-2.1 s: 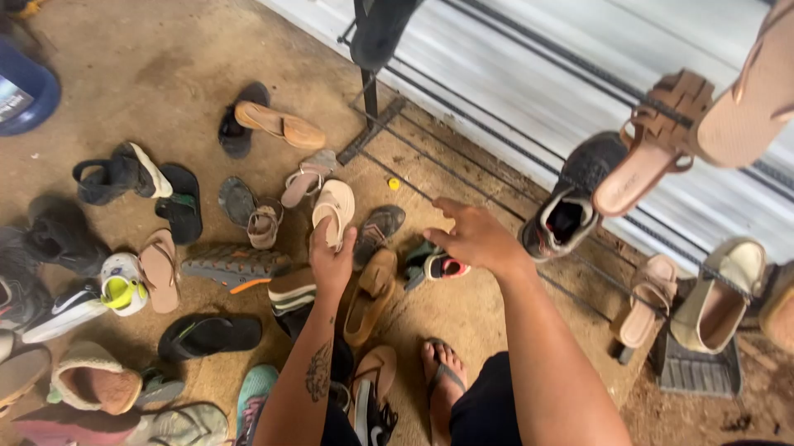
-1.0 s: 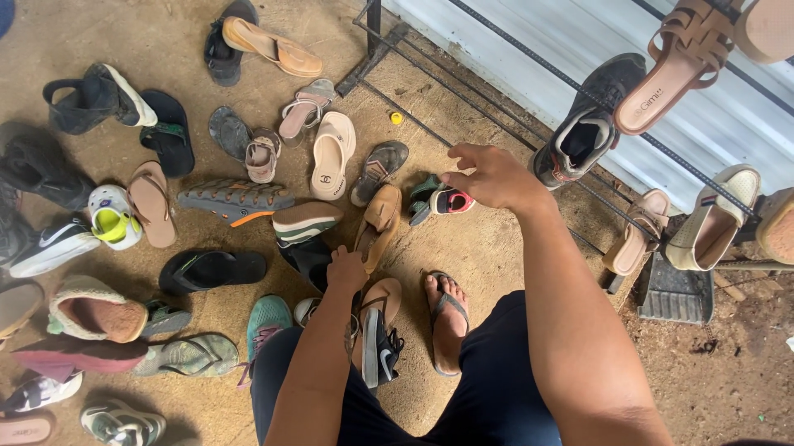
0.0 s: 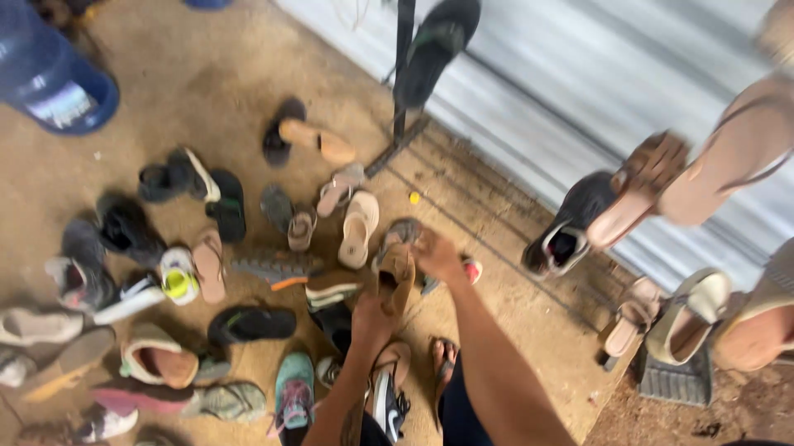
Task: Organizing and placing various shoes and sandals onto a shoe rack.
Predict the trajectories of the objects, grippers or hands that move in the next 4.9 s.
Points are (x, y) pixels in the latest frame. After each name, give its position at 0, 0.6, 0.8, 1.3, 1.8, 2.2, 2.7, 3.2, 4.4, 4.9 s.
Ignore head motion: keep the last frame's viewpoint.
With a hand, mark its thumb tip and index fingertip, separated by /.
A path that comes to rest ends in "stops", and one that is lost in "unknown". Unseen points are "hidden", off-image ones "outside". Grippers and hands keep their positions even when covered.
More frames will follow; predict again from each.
tan leather loafer: (395, 279) (484, 225) hidden hidden hidden hidden hidden hidden hidden hidden
left hand: (391, 307)/(384, 308) (434, 409)/(398, 398) outside outside outside (543, 346)/(499, 266) outside outside outside unknown
right hand: (408, 249)/(415, 230) (418, 321)/(435, 298) (478, 408)/(487, 365) outside outside/(687, 384) (698, 289)/(660, 242) outside/(771, 21) outside outside unknown

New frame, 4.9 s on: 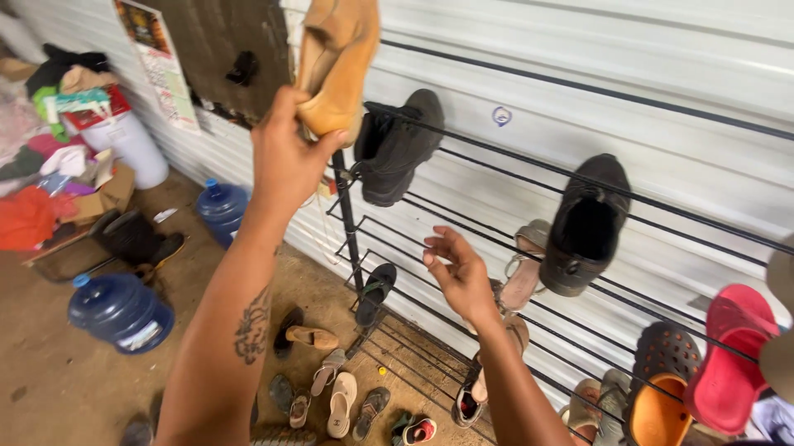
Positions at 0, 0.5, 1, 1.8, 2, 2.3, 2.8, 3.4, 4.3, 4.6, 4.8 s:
tan leather loafer: (335, 62) (563, 69) (560, 84) hidden hidden hidden hidden hidden hidden hidden hidden
small red child's shoe: (419, 431) (419, 431) (419, 431) (419, 431) (419, 431) (419, 431) (419, 431) (419, 431) (436, 396) (426, 399) (428, 416)
left hand: (344, 130)/(312, 102) (565, 149)/(550, 107) (558, 147)/(550, 97) (349, 327)/(337, 343) (324, 394)/(316, 378) outside (407, 445)/(402, 445) (419, 422)/(419, 409) (426, 438)/(424, 420) (428, 438)/(430, 428) outside/(439, 440)
right hand: (427, 258)/(435, 229) (564, 204)/(597, 173) (567, 215)/(596, 186) (430, 340)/(436, 323) (409, 398)/(415, 378) outside/(423, 433) outside/(451, 428) (430, 423)/(441, 411) (426, 420)/(435, 416) (437, 445)/(445, 435) outside

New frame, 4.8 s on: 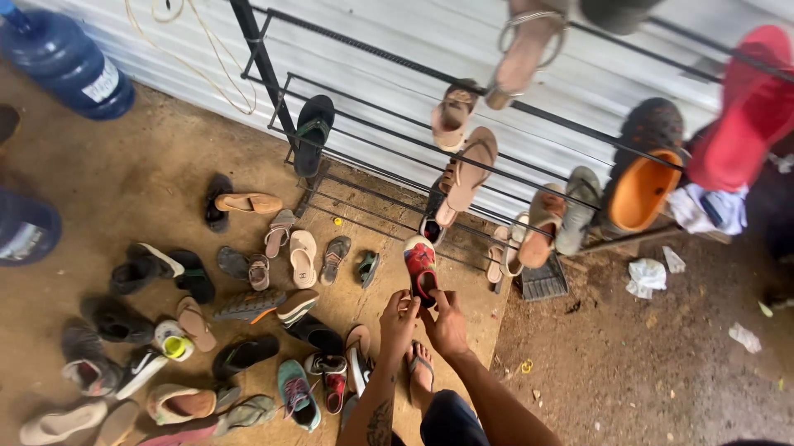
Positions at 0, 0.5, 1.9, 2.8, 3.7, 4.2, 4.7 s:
small red child's shoe: (422, 270) (574, 373) (472, 151) (348, 22) (351, 41) (349, 45) (418, 67)
left hand: (417, 299)/(410, 291) (466, 325)/(452, 314) (422, 212)/(410, 203) (331, 85)/(329, 87) (330, 87)/(329, 88) (333, 83)/(328, 86) (398, 104)/(396, 108)
right hand: (421, 310)/(430, 293) (467, 347)/(478, 323) (459, 223)/(456, 206) (447, 158)/(448, 140) (435, 158)/(437, 142) (431, 156)/(431, 142) (427, 153)/(430, 141)

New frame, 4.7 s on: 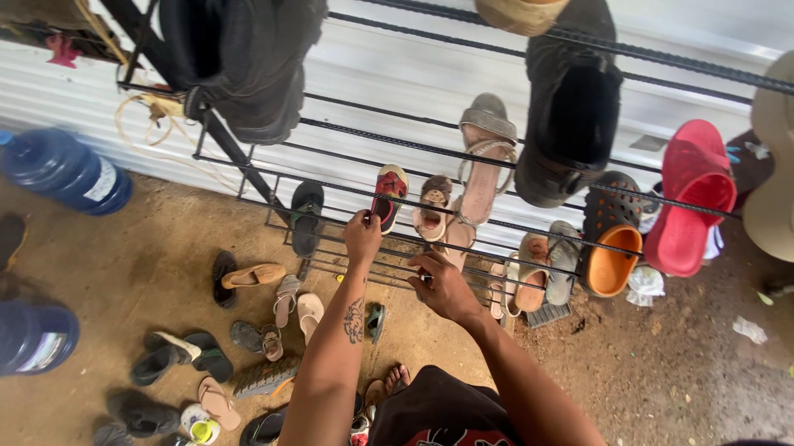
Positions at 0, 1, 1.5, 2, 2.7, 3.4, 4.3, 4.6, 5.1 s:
small red child's shoe: (387, 198) (392, 223) stops
black Nike sneaker with white sole: hidden hidden (391, 438) (391, 438) (391, 438) (397, 416) outside outside outside
left hand: (375, 214)/(374, 215) (359, 234)/(353, 233) (361, 365)/(357, 385) outside outside outside outside outside outside
right hand: (409, 281)/(411, 264) (425, 314)/(426, 301) (451, 389)/(447, 375) outside/(442, 442) outside/(411, 421) (405, 428)/(414, 412) outside outside outside

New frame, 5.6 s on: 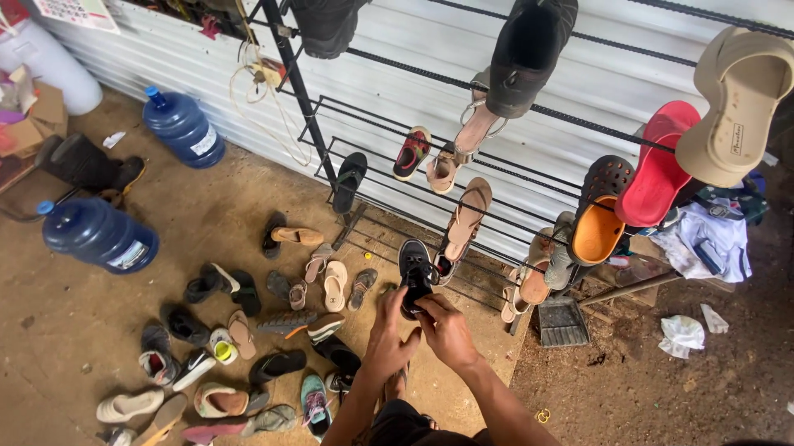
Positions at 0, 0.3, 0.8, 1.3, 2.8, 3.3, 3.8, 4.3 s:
black Nike sneaker with white sole: (416, 275) (395, 238) (344, 132) (357, 88) (381, 89) (381, 89) hidden hidden
left hand: (414, 324)/(401, 284) (404, 280)/(391, 258) (348, 168)/(342, 154) (355, 120)/(349, 102) (374, 177)/(354, 150) (342, 276)/(319, 254) (317, 381)/(306, 371) outside
right hand: (422, 313)/(416, 303) (404, 277)/(400, 265) (395, 206)/(399, 181) (406, 207)/(411, 187) (417, 215)/(425, 196) (416, 265)/(417, 247) (393, 347)/(395, 323) (362, 410)/(366, 374)

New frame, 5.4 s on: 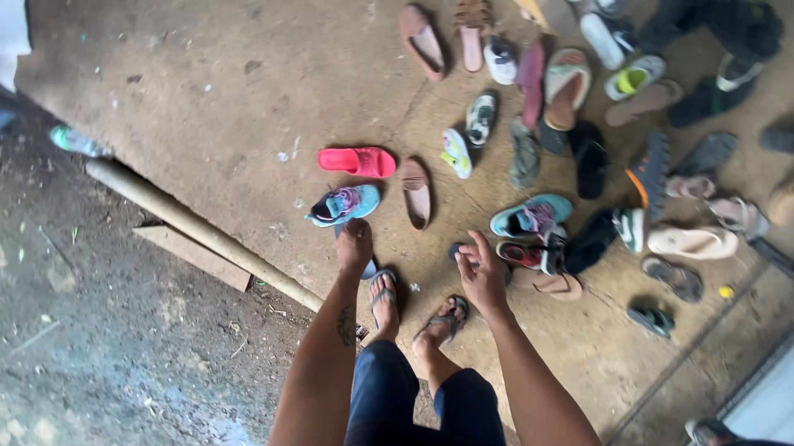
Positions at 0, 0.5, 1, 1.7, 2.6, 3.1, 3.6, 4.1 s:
black flip-flop with green strap mark: (365, 263) (365, 263) (368, 247) (487, 280) outside outside outside outside
left hand: (366, 221)/(363, 224) (360, 237)/(342, 225) (364, 234)/(359, 230) (483, 282)/(486, 263) outside outside outside outside
right hand: (458, 252)/(471, 229) (383, 227)/(381, 207) (392, 229)/(394, 211) (484, 318)/(497, 295) outside outside outside outside

